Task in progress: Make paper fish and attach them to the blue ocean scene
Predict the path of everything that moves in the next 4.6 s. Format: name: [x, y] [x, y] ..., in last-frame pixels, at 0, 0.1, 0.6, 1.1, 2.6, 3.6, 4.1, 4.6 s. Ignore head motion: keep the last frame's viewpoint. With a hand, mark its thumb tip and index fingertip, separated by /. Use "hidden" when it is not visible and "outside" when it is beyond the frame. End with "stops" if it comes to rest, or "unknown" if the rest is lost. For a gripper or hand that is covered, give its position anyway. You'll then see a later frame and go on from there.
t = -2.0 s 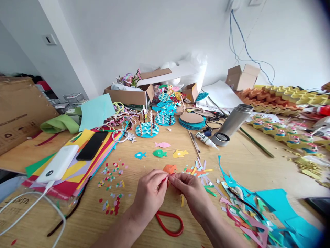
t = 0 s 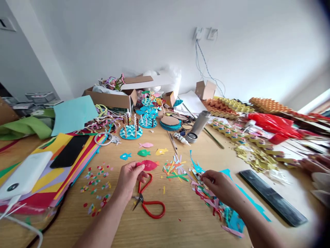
red paper fish: [148, 165] [149, 166] [149, 165] [144, 162] [158, 143] stops
yellow paper fish: [161, 152] [161, 152] [161, 152] [161, 152] [161, 152] [149, 158] [146, 164] [146, 164]
left hand: [148, 165]/[146, 167] [148, 165]/[146, 167] [146, 165]/[144, 165] [143, 162]/[141, 163] [115, 152]/[107, 148] [145, 158]/[145, 158] [146, 162]/[145, 168] [148, 164]/[147, 168]
right hand: [201, 179]/[201, 184] [207, 183]/[207, 188] [215, 184]/[216, 194] [211, 176]/[208, 171] [165, 141]/[164, 141] [152, 156]/[156, 157] [148, 160]/[148, 159] [149, 161]/[149, 158]

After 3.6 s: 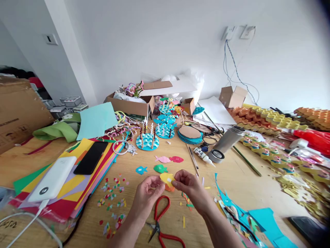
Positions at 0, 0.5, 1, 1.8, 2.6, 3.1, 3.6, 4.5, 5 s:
yellow paper fish: [167, 178] [163, 186] stops
left hand: [165, 185]/[163, 181] [166, 187]/[163, 194] [167, 190]/[165, 194] [164, 187]/[163, 193] [162, 191]/[163, 200] [162, 191]/[163, 201] [162, 191]/[163, 201] [163, 189]/[161, 201] [162, 191]/[164, 199]
right hand: [172, 181]/[177, 182] [169, 188]/[168, 183] [169, 188]/[168, 181] [173, 185]/[172, 188] [169, 189]/[167, 193] [169, 190]/[167, 194] stops

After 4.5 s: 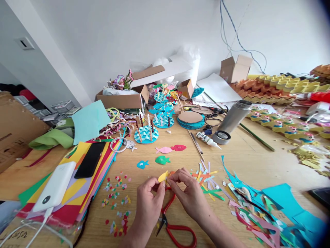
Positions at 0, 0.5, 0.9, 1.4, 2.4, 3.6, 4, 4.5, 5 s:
yellow paper fish: [163, 177] [165, 179] [166, 179] [165, 178] [166, 181] [166, 180] [169, 182] [165, 177] [166, 179]

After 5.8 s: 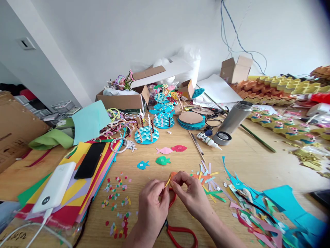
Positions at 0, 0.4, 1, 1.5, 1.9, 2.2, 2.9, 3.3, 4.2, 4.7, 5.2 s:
yellow paper fish: [168, 182] [170, 180] [168, 182] [165, 178] [166, 177] [167, 179] [174, 187] [182, 198] [179, 164] stops
left hand: [165, 186]/[170, 192] [166, 187]/[171, 193] [167, 186]/[170, 196] [167, 182]/[167, 190] [164, 180]/[164, 185] [165, 185]/[164, 186] [172, 192]/[171, 194] [178, 202]/[177, 205] [151, 172]/[147, 164] [146, 172]/[142, 163] [138, 166]/[136, 161]
right hand: [172, 181]/[175, 189] [174, 183]/[175, 190] [173, 184]/[176, 190] [172, 179]/[176, 187] [179, 174]/[181, 179] [228, 201]/[230, 209] [268, 224]/[275, 233] [221, 218]/[215, 203] [185, 162]/[183, 160] [194, 226]/[180, 226] [221, 217]/[226, 217]

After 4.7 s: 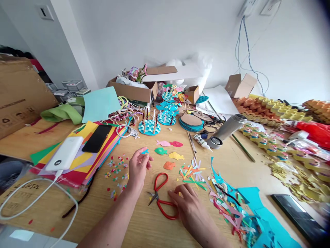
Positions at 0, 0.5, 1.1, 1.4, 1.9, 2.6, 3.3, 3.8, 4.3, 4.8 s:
blue paper fish: [144, 152] [144, 152] [144, 152] [151, 154] [172, 168] [164, 163] [169, 166] [169, 170] [167, 167] [166, 168]
left hand: [150, 154]/[146, 148] [142, 150]/[141, 146] [145, 144]/[142, 142] [156, 153]/[151, 152] [172, 169]/[172, 167] [163, 165]/[163, 167] [168, 169]/[166, 171] [169, 172]/[168, 176] [167, 169]/[168, 174] [166, 171]/[168, 177]
right hand: [180, 201]/[169, 200] [203, 196]/[206, 198] [182, 166]/[182, 170] [178, 163]/[178, 165] [178, 167]/[176, 162] [178, 176]/[178, 177] [192, 171]/[190, 169] [171, 170]/[171, 162] [170, 170]/[167, 172] [169, 170]/[166, 172]

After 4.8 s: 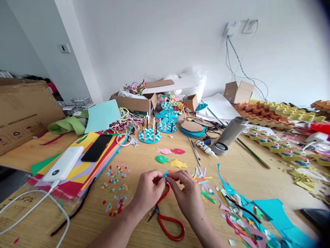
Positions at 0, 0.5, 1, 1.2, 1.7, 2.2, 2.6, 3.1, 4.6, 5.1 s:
right hand: [168, 177]/[166, 179] [169, 177]/[167, 182] [169, 177]/[167, 181] [169, 177]/[167, 182] [169, 177]/[167, 182] [169, 179]/[167, 184] [169, 179]/[166, 182] [169, 178]/[166, 181] [171, 182]/[172, 187] [171, 181]/[172, 187]

